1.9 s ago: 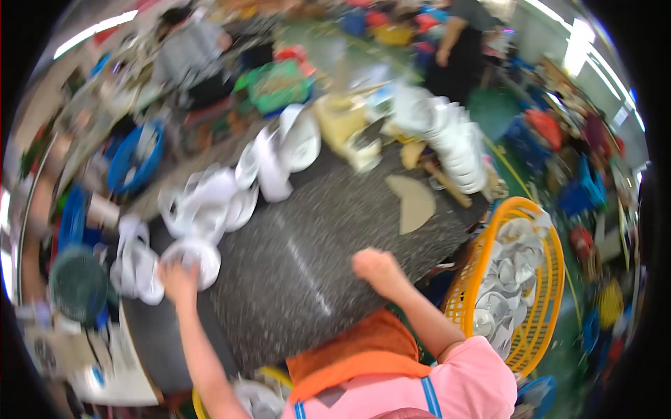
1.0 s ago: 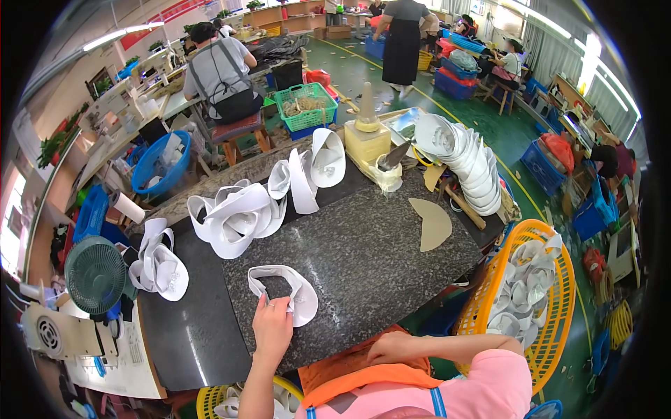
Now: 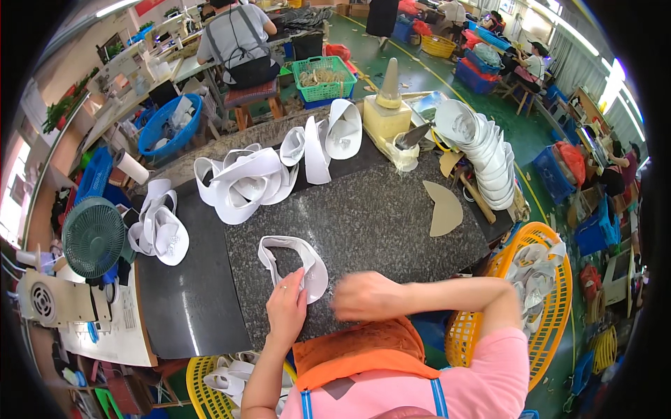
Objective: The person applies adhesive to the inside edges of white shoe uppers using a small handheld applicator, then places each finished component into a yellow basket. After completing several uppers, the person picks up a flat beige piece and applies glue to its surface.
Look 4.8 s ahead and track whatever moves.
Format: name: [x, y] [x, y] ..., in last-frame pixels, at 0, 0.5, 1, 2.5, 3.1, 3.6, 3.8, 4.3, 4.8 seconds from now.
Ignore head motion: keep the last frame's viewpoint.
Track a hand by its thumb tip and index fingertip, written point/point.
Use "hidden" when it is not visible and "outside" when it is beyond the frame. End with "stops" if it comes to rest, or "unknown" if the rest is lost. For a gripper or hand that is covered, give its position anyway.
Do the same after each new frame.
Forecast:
white shoe upper: [297, 266] [302, 277] [309, 283] [354, 209] [357, 202] [351, 206] [351, 207] [354, 205] [361, 205]
dark flat glue brush: [413, 136] [413, 136] [413, 136] [413, 136] [413, 136] [413, 136] [413, 136] [413, 136] [428, 144]
left hand: [304, 292]/[300, 272] [289, 287]/[292, 282] [308, 308]/[298, 277] [332, 245]/[336, 237] [356, 237]/[358, 211] [335, 241]/[336, 235] [334, 247]/[347, 247] [344, 266]/[376, 246] [348, 224]/[351, 212]
right hand: [346, 319]/[351, 307] [312, 280]/[307, 276] [318, 285]/[319, 282] [369, 239]/[360, 234] [367, 240]/[361, 232] [354, 228]/[350, 220] [355, 232]/[350, 225] [367, 245]/[362, 247] [421, 130]/[427, 133]

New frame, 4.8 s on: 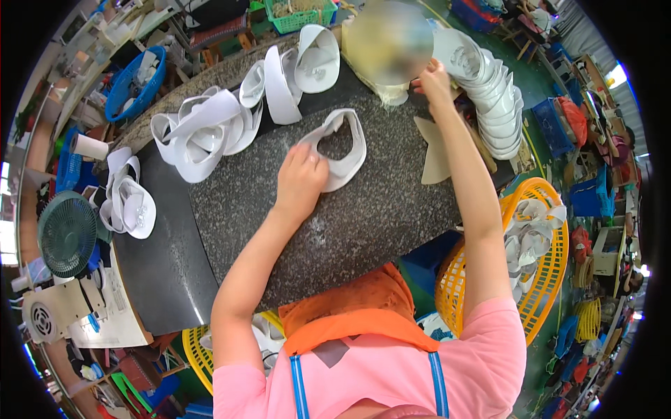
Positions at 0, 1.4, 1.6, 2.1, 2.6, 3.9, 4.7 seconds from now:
white shoe upper: [335, 150] [320, 154] [322, 154] [319, 137] [306, 170] [311, 132] [313, 188]
dark flat glue brush: [421, 75] [349, 174] [353, 162] [420, 115] [332, 192] [374, 131] [336, 187]
left hand: [323, 171]/[326, 156] [318, 199]/[316, 193] [318, 197]/[318, 190] [288, 170]/[292, 162] [272, 189]/[274, 180] [278, 112]/[287, 99] [318, 231]/[321, 220]
right hand: [413, 60]/[420, 64] [365, 173]/[349, 169] [369, 162]/[352, 157] [414, 117]/[413, 103] [343, 195]/[333, 184] [376, 140]/[375, 116] [345, 190]/[336, 182]

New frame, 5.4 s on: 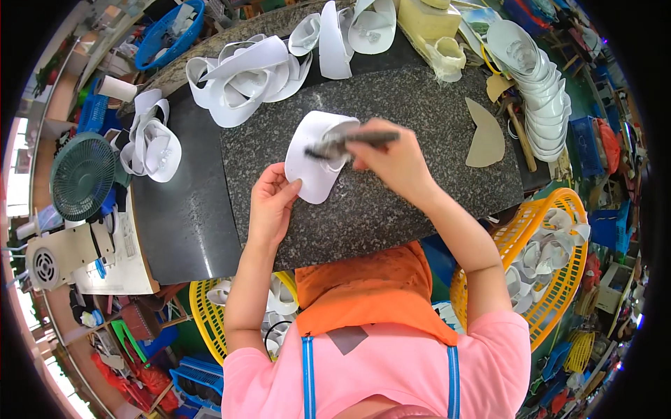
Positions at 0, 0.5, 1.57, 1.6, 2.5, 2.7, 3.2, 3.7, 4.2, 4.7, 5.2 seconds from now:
white shoe upper: [319, 154] [275, 179] [229, 323] [230, 319] hidden hidden hidden hidden hidden hidden hidden
dark flat glue brush: [351, 144] [367, 152] [378, 182] [377, 184] [394, 174] [408, 173] [417, 159] [441, 149] [441, 152] [419, 157] [415, 148]
white shoe upper: [161, 152] [161, 152] [161, 152] [161, 152] [161, 152] [163, 144] [209, 201] [185, 236] [247, 215] [249, 211] [312, 157]
left hand: [299, 181]/[294, 167] [240, 207]/[236, 193] [244, 331]/[238, 331] [246, 327]/[241, 326] [163, 211]/[154, 204] [153, 146]/[151, 138] [232, 230]/[210, 215] [172, 243]/[165, 231] [215, 237]/[218, 231] [229, 230]/[225, 224] [297, 183]/[296, 167]
right hand: [353, 147]/[345, 137] [385, 164]/[366, 148] [378, 184]/[377, 173] [377, 187]/[377, 177] [395, 178]/[392, 156] [410, 175]/[406, 157] [418, 161]/[414, 146] [446, 151]/[443, 133] [445, 153]/[444, 135] [421, 158]/[421, 138] [419, 144]/[417, 123]

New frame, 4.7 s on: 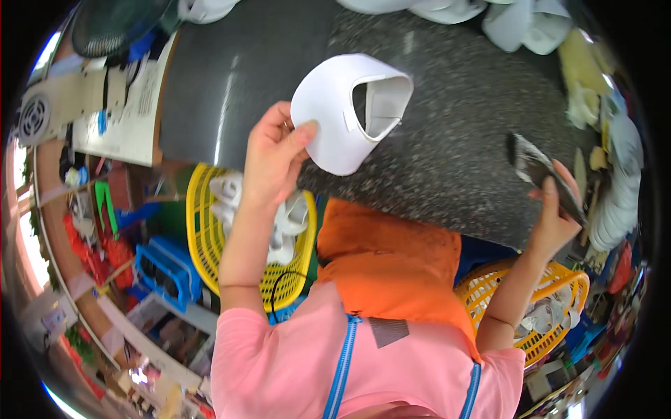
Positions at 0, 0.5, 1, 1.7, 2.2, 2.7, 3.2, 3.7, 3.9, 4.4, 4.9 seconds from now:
dark flat glue brush: [545, 176] [558, 172] [537, 165] [444, 144] [437, 138] [487, 166] [598, 147] [593, 106] [590, 138] [467, 155] [491, 97]
white shoe upper: [346, 111] [444, 97] [450, 114] [449, 113] [450, 113] [455, 119] [461, 112] [448, 92] [435, 94] [439, 105] [469, 57]
left hand: [311, 122]/[307, 112] [422, 114]/[426, 96] [420, 149]/[436, 137] [407, 159]/[419, 150] [410, 163]/[414, 154] [426, 168]/[441, 157] [421, 135]/[437, 132] [405, 90]/[411, 76] [400, 94]/[401, 80] [405, 110]/[407, 96] [488, 14]/[488, 9]
right hand: [547, 179]/[555, 162] [564, 172]/[569, 152] [541, 162]/[543, 143] [462, 154]/[450, 137] [449, 148]/[442, 136] [499, 168]/[494, 150] [591, 150]/[594, 140] [590, 106]/[592, 105] [591, 133]/[588, 134] [486, 160]/[479, 147] [494, 109]/[493, 93]

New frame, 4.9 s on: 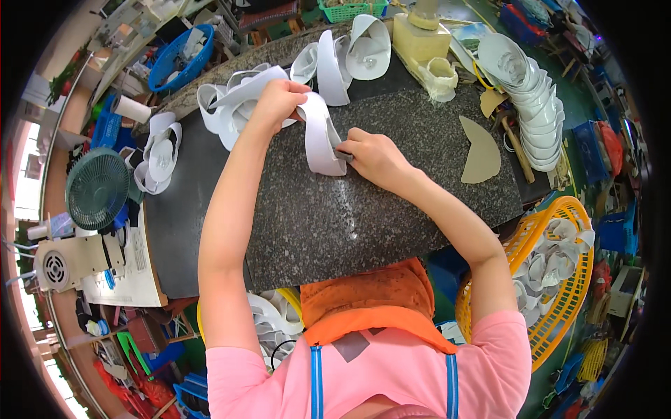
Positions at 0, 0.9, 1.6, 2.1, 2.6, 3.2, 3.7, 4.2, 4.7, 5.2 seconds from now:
dark flat glue brush: [344, 154] [378, 139] [333, 190] [348, 190] [366, 198] [379, 197] [372, 200] [420, 176] [305, 175] [264, 133]
white shoe upper: [322, 134] [292, 149] [232, 252] [243, 360] [242, 363] [250, 349] hidden hidden hidden hidden
white shoe upper: [161, 123] [161, 123] [161, 123] [161, 123] [161, 123] [161, 123] [161, 123] [169, 139] [193, 178] [237, 150]
white shoe upper: [163, 157] [163, 157] [163, 157] [163, 157] [163, 157] [163, 157] [163, 157] [172, 167] [210, 202] [192, 233]
white shoe upper: [146, 179] [146, 179] [146, 179] [146, 179] [146, 179] [146, 179] [146, 179] [148, 190] [160, 196] [160, 196]
left hand: [306, 95]/[310, 87] [262, 169]/[265, 150] [210, 284]/[207, 269] [238, 374]/[235, 371] [255, 370]/[250, 369] [251, 349]/[252, 349] [167, 282]/[158, 282] [173, 191]/[174, 179] [218, 229]/[224, 213] [214, 258]/[206, 237]
right hand: [352, 160]/[343, 150] [372, 146]/[363, 135] [336, 196]/[328, 186] [351, 191]/[349, 182] [367, 200]/[370, 185] [382, 200]/[385, 189] [376, 203]/[375, 196] [424, 177]/[423, 174] [297, 163]/[280, 153] [262, 146]/[264, 138]

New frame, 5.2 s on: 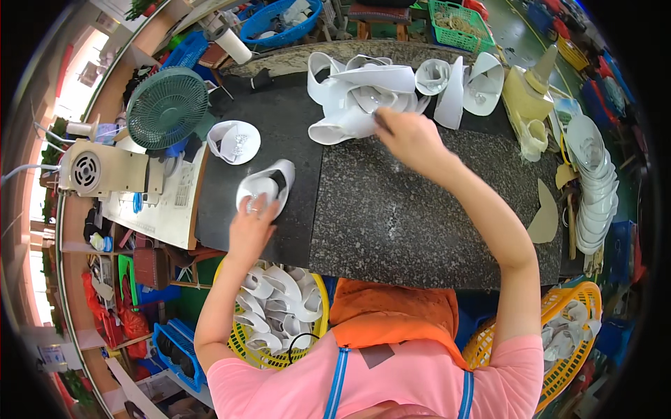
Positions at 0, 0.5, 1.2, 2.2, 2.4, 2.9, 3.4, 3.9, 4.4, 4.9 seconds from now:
dark flat glue brush: [383, 124] [434, 219] [548, 134] [409, 206] [407, 219] [453, 204] [432, 189] [420, 202] [410, 169] [510, 166]
white shoe upper: [342, 128] [332, 190] [423, 171] [417, 196] [415, 197] [419, 203] [403, 176] [392, 181] [390, 164] [420, 139]
left hand: [277, 224]/[279, 199] [345, 210]/[327, 165] [405, 207]/[411, 203] [387, 239]/[395, 227] [386, 240]/[391, 229] [389, 238]/[393, 229] [365, 201]/[367, 196] [355, 168]/[363, 159] [389, 120]/[399, 123] [375, 157]/[389, 133]
right hand: [376, 135]/[380, 129] [421, 223]/[418, 215] [549, 129]/[549, 126] [422, 222]/[409, 209] [427, 222]/[413, 210] [469, 208]/[459, 196] [439, 197]/[434, 183] [426, 201]/[415, 190] [414, 181]/[409, 168] [508, 170]/[514, 148]

